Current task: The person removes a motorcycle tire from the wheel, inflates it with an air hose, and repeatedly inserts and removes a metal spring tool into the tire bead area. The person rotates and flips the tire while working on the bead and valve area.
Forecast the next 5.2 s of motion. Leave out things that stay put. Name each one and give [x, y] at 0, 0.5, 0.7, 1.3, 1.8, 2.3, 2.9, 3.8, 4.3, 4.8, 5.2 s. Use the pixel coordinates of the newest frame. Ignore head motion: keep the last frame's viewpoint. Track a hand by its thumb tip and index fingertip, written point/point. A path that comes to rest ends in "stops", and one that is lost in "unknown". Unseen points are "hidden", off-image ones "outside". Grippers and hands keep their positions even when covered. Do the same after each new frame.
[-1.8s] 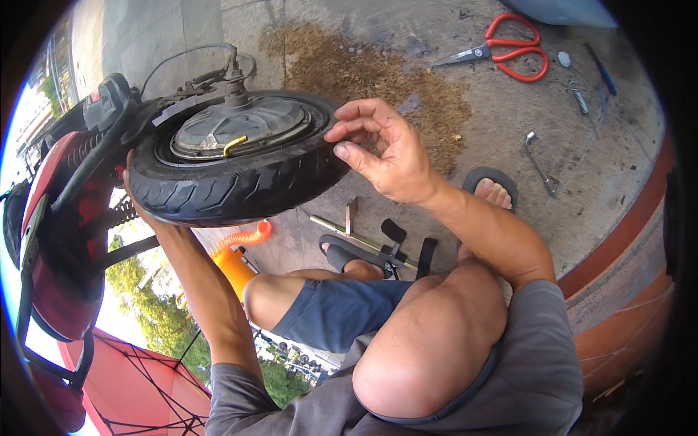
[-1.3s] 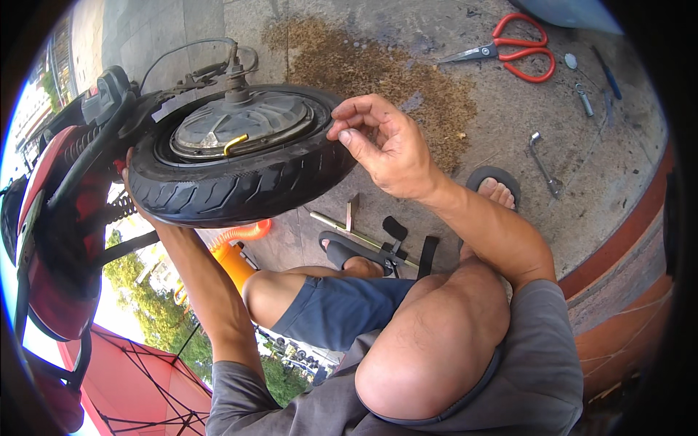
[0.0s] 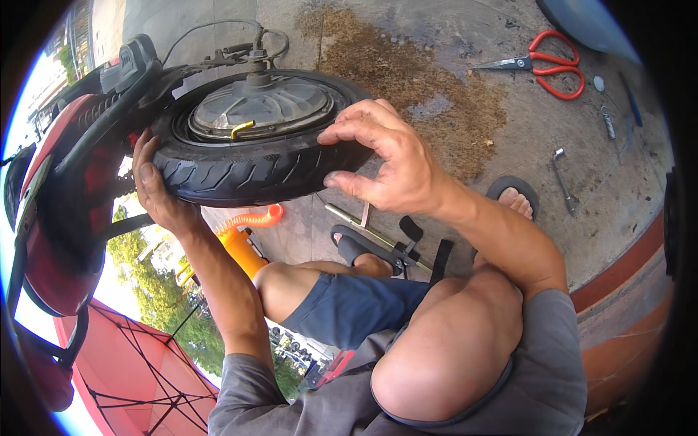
black motorcycle wheel with tire: [260, 135] [249, 136] [246, 137] [246, 135] [255, 132] [255, 134] [254, 136] [242, 136] stops
metal spring tool: [609, 126] [609, 126] [609, 126] [609, 126] [609, 126] [609, 126] [592, 118] [330, 109] [331, 112] [316, 100] [317, 94]
right hand: [337, 177]/[329, 143] [315, 149]/[309, 139] [301, 152]/[304, 137] [296, 145]/[303, 132] [362, 123]/[374, 119] [569, 125]/[572, 112] [577, 117]/[579, 100] [298, 133]/[297, 108] [298, 135]/[297, 115] [284, 127]/[285, 113] [288, 123]/[285, 114]

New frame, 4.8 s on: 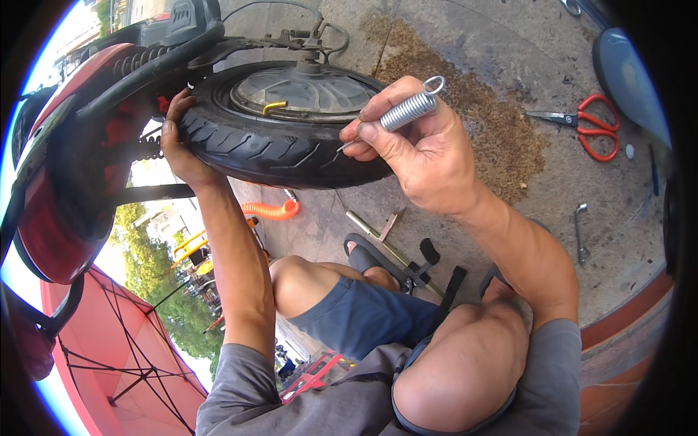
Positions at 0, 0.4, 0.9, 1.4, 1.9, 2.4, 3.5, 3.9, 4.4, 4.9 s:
black motorcycle wheel with tire: [289, 123] [290, 126] [292, 120] [292, 121] [292, 122] hidden [296, 123] [280, 138] [274, 146] [276, 146]
metal spring tool: [407, 111] [405, 104] [439, 118] [444, 127] [440, 129] [440, 132] [415, 183] [405, 216] [459, 223] [409, 205]
right hand: [361, 128]/[366, 114] [365, 125]/[363, 115] [392, 128]/[398, 113] [393, 133]/[400, 118] [390, 136]/[396, 121] [389, 140]/[396, 122] [376, 173]/[379, 158] [375, 202]/[370, 193] [437, 243]/[433, 188] [404, 194]/[377, 170]

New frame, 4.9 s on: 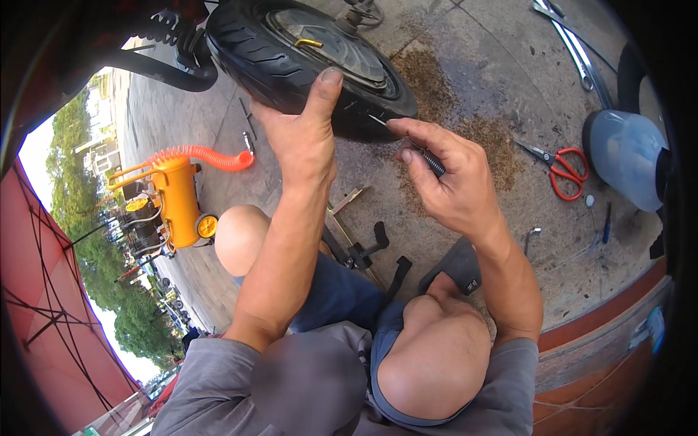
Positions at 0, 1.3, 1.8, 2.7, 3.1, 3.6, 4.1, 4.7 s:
black motorcycle wheel with tire: [310, 68] [309, 67] [305, 64] [298, 63] [297, 62] [294, 68] [309, 65] [314, 67]
metal spring tool: [430, 160] [405, 138] [366, 104] hidden hidden hidden [480, 159] [464, 144]
left hand: [340, 75]/[283, 51] [340, 75]/[284, 54] [342, 73]/[302, 52] [359, 74]/[324, 60] [361, 76]/[326, 59] [354, 79]/[311, 59] [363, 80]/[317, 49] [359, 83]/[311, 60]
right hand: [414, 156]/[402, 124] [393, 139]/[380, 113] [403, 127]/[388, 110] [399, 126]/[400, 123] [403, 129]/[403, 123] [404, 126]/[394, 116] [480, 167]/[462, 134] [464, 151]/[460, 134]

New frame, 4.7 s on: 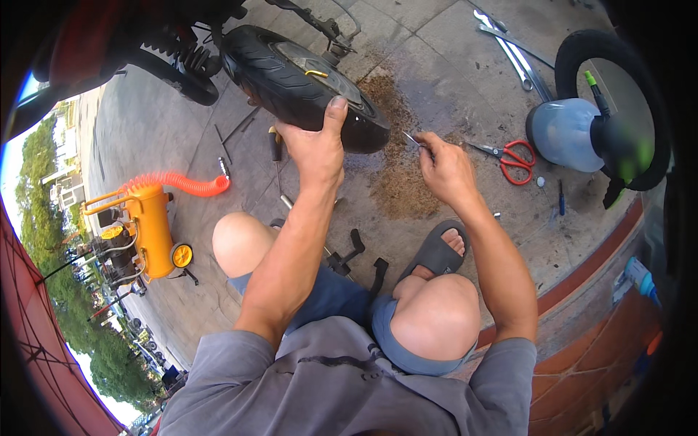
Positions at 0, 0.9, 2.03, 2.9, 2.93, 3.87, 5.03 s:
black motorcycle wheel with tire: [305, 89] [361, 73] [342, 78] [347, 75] [348, 74] [404, 73] [381, 60]
metal spring tool: [424, 149] [469, 190] stops
left hand: [342, 102]/[302, 84] [259, 69]/[254, 10] [465, 12]/outside [474, 4]/outside [472, 3]/outside [343, 30]/outside outside
right hand: [425, 154]/[420, 141] [421, 114]/[428, 45] [457, 75]/[420, 57] [455, 87]/[415, 72] [456, 87]/[416, 73] [506, 62]/[489, 66] [491, 88]/[452, 79]

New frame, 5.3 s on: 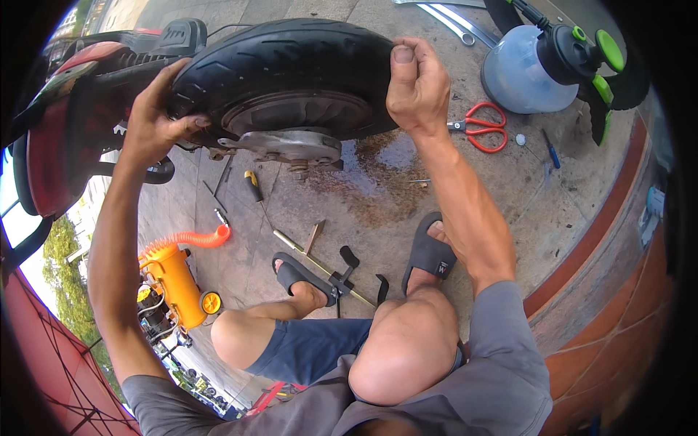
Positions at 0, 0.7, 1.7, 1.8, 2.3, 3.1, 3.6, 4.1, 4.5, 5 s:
black motorcycle wheel with tire: [286, 93] [281, 141] [268, 126] [267, 125] [267, 126] [260, 132] stops
left hand: [208, 121]/[196, 62] [217, 162]/[202, 113] [176, 120]/[184, 91] [173, 120]/[184, 92] [172, 122]/[184, 95] [164, 135]/[177, 107] unknown
right hand: [391, 49]/[395, 50] [365, 160]/[385, 108] [345, 174]/[351, 156] [344, 170]/[351, 147] [335, 163]/[341, 122] [332, 165]/[331, 132] [323, 168]/[322, 138] [320, 169]/[318, 138] [318, 169]/[328, 130] [319, 169]/[319, 138]

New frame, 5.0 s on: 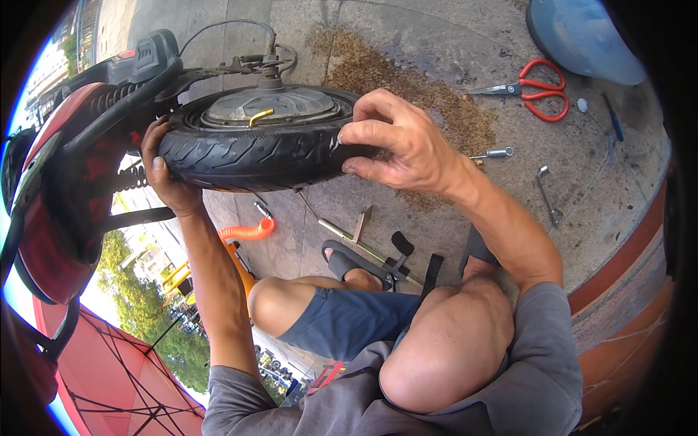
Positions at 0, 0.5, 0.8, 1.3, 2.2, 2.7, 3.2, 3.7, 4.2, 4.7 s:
metal spring tool: [496, 153] [496, 153] [496, 153] [496, 153] [496, 153] [477, 159] [484, 155] [352, 142] [344, 150] [344, 148]
left hand: [155, 161]/[168, 123] [158, 162]/[170, 123] [159, 165]/[170, 126] [154, 157]/[168, 118] [153, 159]/[166, 120] [153, 163]/[166, 125] [222, 149]/[213, 127] [241, 149]/[226, 138] stops
right hand: [351, 172]/[344, 137] [357, 171]/[344, 145] [358, 167]/[350, 144] [363, 161]/[360, 132] [364, 160]/[360, 144] [480, 163]/[473, 143] [483, 163]/[475, 142] [399, 157]/[367, 140] [390, 162]/[362, 147] [391, 161]/[363, 147]

